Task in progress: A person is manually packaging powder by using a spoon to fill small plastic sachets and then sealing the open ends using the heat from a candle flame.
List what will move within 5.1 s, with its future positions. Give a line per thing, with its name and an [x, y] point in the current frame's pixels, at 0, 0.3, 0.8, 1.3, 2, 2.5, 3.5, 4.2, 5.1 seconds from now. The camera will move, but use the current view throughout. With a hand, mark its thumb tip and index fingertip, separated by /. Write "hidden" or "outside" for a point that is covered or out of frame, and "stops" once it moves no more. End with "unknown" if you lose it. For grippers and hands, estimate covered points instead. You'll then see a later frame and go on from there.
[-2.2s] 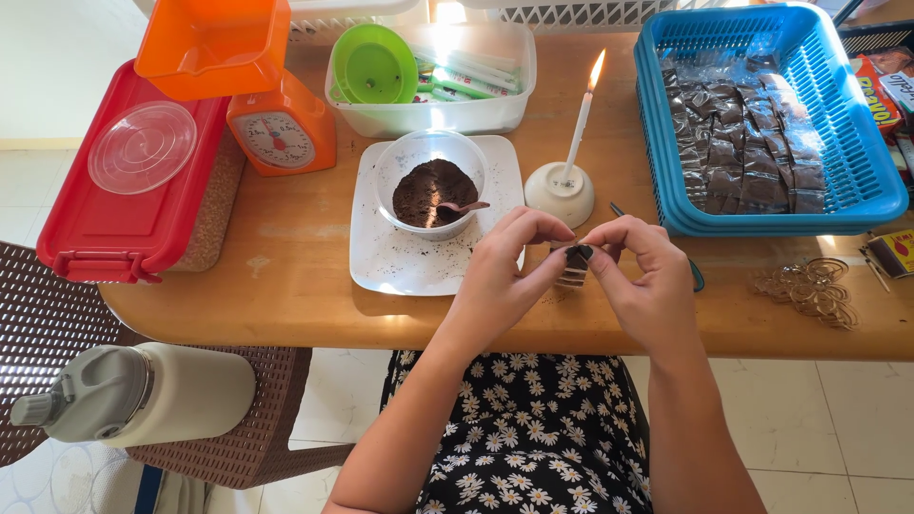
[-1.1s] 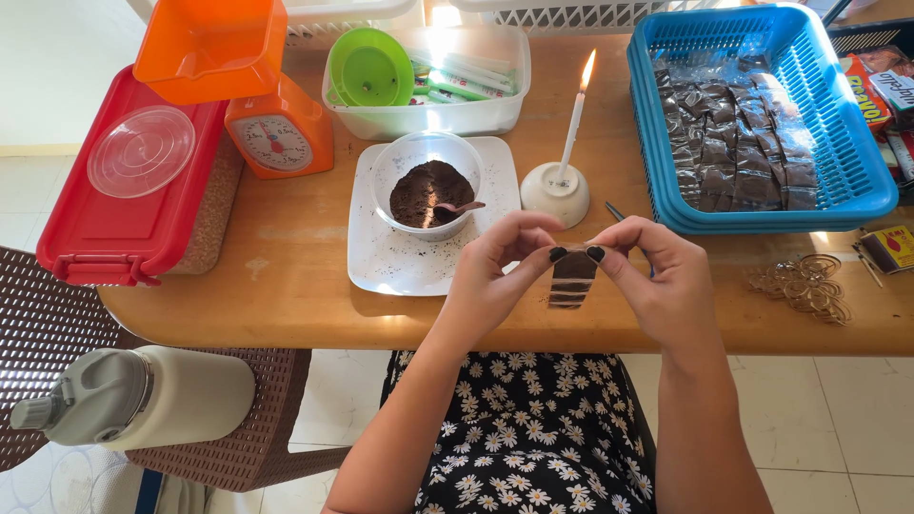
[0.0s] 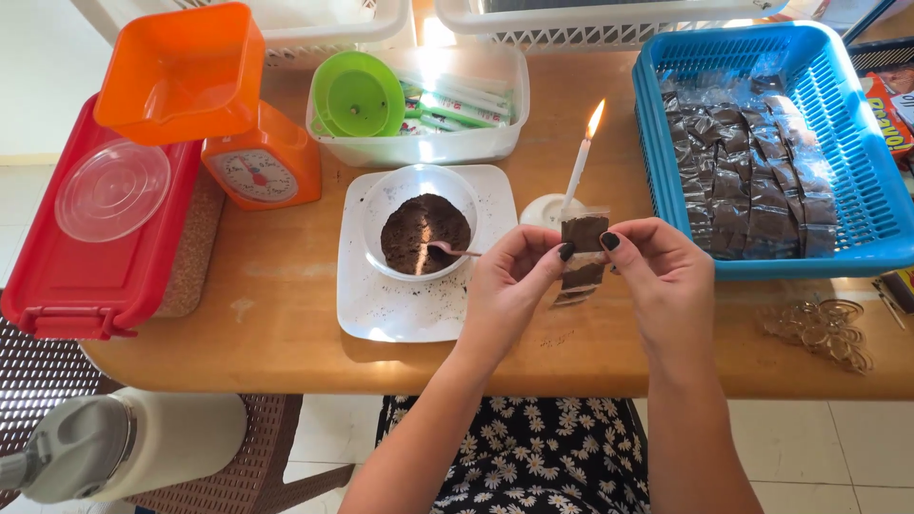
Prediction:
clear plastic sachet strip with brown powder: [583, 257] [590, 226] [575, 206] [568, 202] [574, 197] [585, 195] [612, 198] [594, 196] [565, 271]
left hand: [569, 251]/[568, 241] [577, 221]/[576, 211] [559, 195]/[560, 192] [551, 193]/[551, 191] [557, 190]/[558, 185] [566, 187]/[566, 184] [595, 188]/[595, 183] [576, 183]/[579, 180] [548, 277]/[540, 239]
right hand: [611, 238]/[604, 235] [613, 202]/[608, 205] [596, 178]/[592, 182] [588, 175]/[583, 182] [594, 173]/[590, 178] [606, 174]/[601, 179] [638, 175]/[632, 182] [615, 173]/[610, 178] [581, 262]/[577, 256]

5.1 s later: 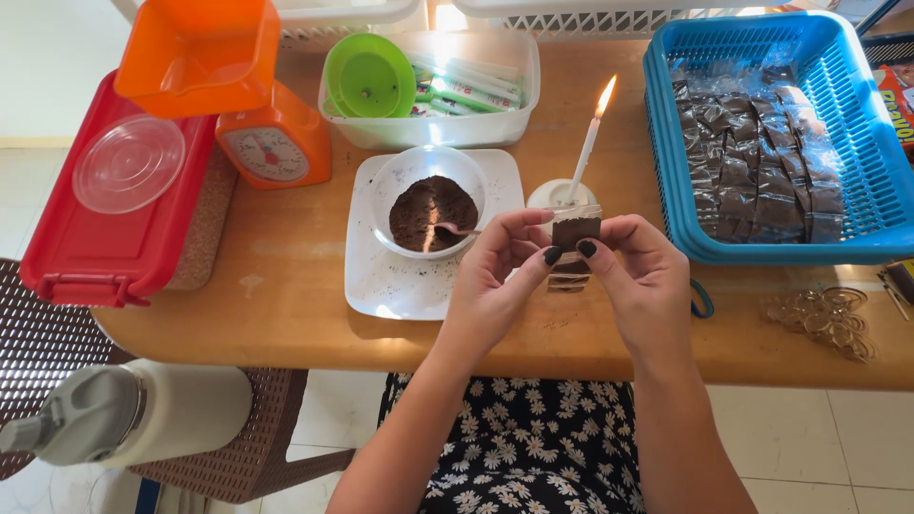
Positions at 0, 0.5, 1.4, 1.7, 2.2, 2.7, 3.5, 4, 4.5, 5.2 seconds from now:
clear plastic sachet strip with brown powder: [573, 248] [544, 299] [453, 327] [459, 325] [429, 305] [423, 307] stops
small pink spoon: [460, 230] [460, 230] [460, 230] [460, 230] [467, 231] [449, 199] [476, 210] [460, 215] [477, 209] [487, 213]
left hand: [555, 253]/[549, 216] [480, 275]/[495, 258] [455, 269]/[435, 222] [443, 275]/[450, 257] [417, 251]/[423, 247] [405, 245]/[415, 241] stops
right hand: [588, 240]/[584, 235] [546, 291]/[540, 285] [462, 289]/[461, 272] [456, 277]/[450, 277] [457, 246]/[458, 207] [459, 205]/[445, 198] [521, 199]/[502, 194] [460, 219]/[445, 217] [514, 197]/[495, 199] [527, 200]/[510, 206]

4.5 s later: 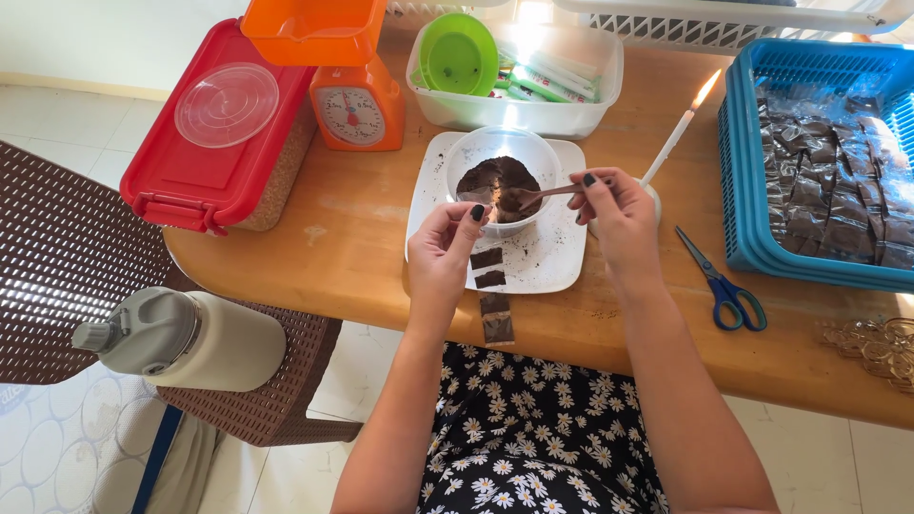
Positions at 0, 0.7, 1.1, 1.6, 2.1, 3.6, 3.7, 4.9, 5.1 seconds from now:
clear plastic sachet strip with brown powder: [488, 270] [492, 269] [493, 268] [493, 269] [492, 269] [490, 266] [482, 260] [472, 252] [471, 250]
small pink spoon: [548, 191] [557, 197] [555, 190] [555, 194] [562, 199] [557, 193] [554, 181] [538, 106] [534, 104]
left hand: [478, 208]/[486, 208] [483, 208]/[491, 207] [483, 206]/[491, 206] [483, 205]/[492, 205] [482, 206]/[490, 205] [480, 201]/[490, 195] [477, 192]/[486, 187] [476, 175]/[492, 192] [476, 174]/[490, 191]
right hand: [592, 181]/[573, 181] [603, 187]/[584, 192] [603, 190]/[587, 188] [603, 191]/[586, 190] [612, 193]/[593, 197] [611, 187]/[596, 188] [608, 177]/[589, 176] [589, 62]/[565, 83] [582, 58]/[559, 79]

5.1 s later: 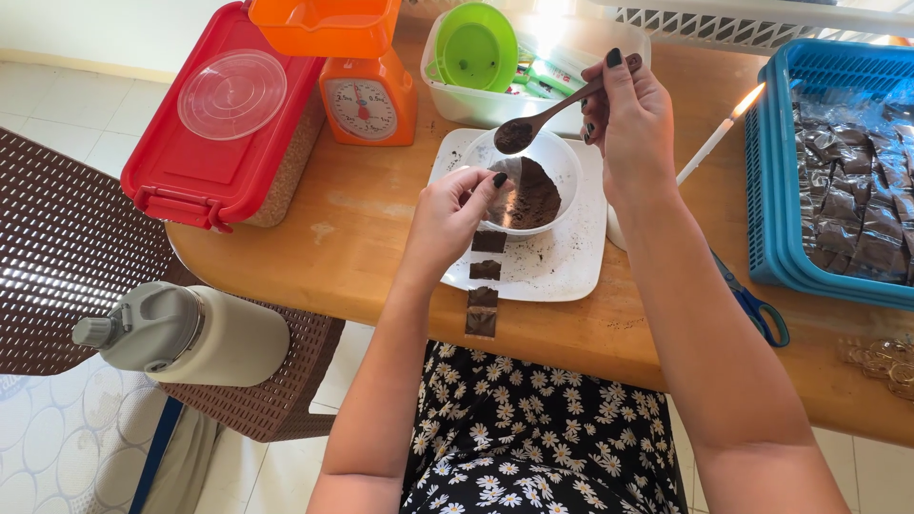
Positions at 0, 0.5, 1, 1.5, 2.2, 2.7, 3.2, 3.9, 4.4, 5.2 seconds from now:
clear plastic sachet strip with brown powder: [487, 257] [484, 256] [482, 256] [484, 255] [485, 251] [490, 246] [490, 244] [526, 257] [631, 291] [643, 306]
small pink spoon: [561, 106] [557, 106] [562, 109] [560, 111] [546, 104] [544, 99] [576, 90] [568, 227] stops
left hand: [495, 178]/[509, 196] [499, 181]/[503, 203] [498, 180]/[510, 196] [506, 178]/[509, 194] [508, 172]/[512, 167] [510, 161]/[516, 157] [502, 162]/[512, 155] [536, 199]/[545, 182] [637, 244]/[653, 228] [662, 254]/[675, 238]
right hand: [615, 57]/[588, 79] [602, 54]/[580, 78] [602, 60]/[582, 84] [596, 57]/[576, 84] [559, 51]/[539, 73] [552, 53]/[542, 79] [613, 55]/[591, 66] [601, 216]/[578, 190] [655, 249]/[664, 261] [689, 264]/[680, 270]

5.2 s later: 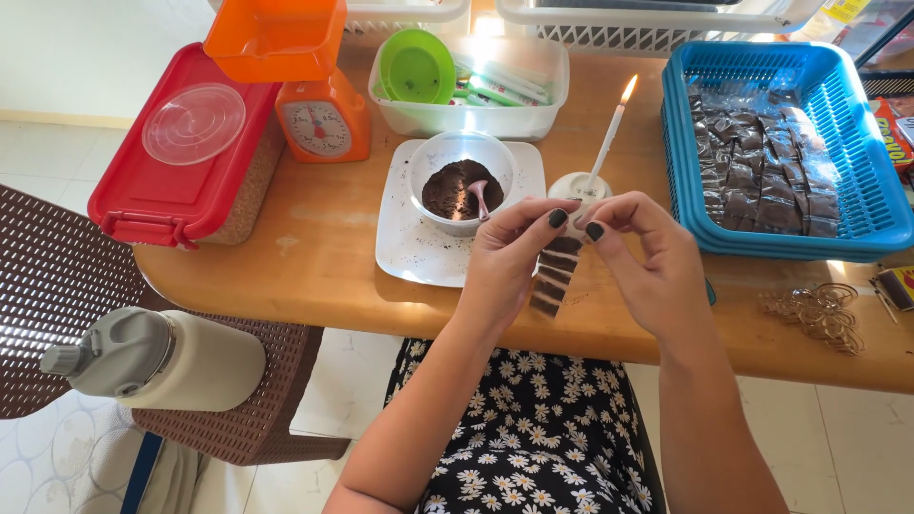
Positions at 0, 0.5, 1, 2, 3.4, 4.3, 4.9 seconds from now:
clear plastic sachet strip with brown powder: [558, 263] [575, 261] [584, 265] [576, 259] [574, 252] [576, 260] [580, 261]
left hand: [567, 215]/[576, 201] [572, 227]/[581, 214] [573, 230]/[586, 217] [575, 227]/[582, 218] [570, 214]/[563, 178] [569, 219]/[591, 212] [571, 226]/[582, 224]
right hand: [590, 221]/[585, 228] [610, 223]/[597, 224] [612, 224]/[612, 215] [613, 220]/[606, 221] [608, 218]/[613, 217] [616, 228]/[608, 213] [618, 233]/[612, 234]

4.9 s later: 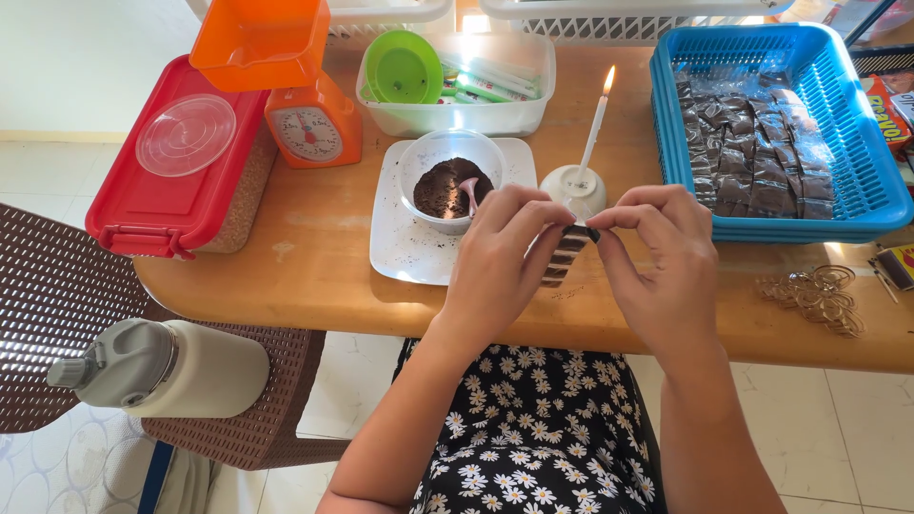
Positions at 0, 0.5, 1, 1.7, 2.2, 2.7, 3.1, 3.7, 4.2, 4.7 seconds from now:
clear plastic sachet strip with brown powder: [566, 254] [573, 272] [571, 264] [568, 266] [570, 267] [565, 269] [573, 271] [604, 266] [593, 265] [581, 254]
left hand: [555, 220]/[566, 218] [558, 232]/[566, 220] [564, 228]/[569, 220] [564, 228]/[568, 221] [565, 236]/[570, 234] [556, 233]/[567, 223] [572, 241]/[574, 234] [520, 213]/[529, 214] [580, 227]/[593, 224] [579, 225]/[585, 224]
right hand: [604, 225]/[597, 226] [604, 229]/[597, 222] [593, 228]/[590, 216] [592, 231]/[584, 222] [594, 236]/[590, 231] [603, 236]/[598, 233] [604, 241]/[597, 239] [651, 229]/[650, 225] [630, 228]/[629, 225] [607, 230]/[607, 221]

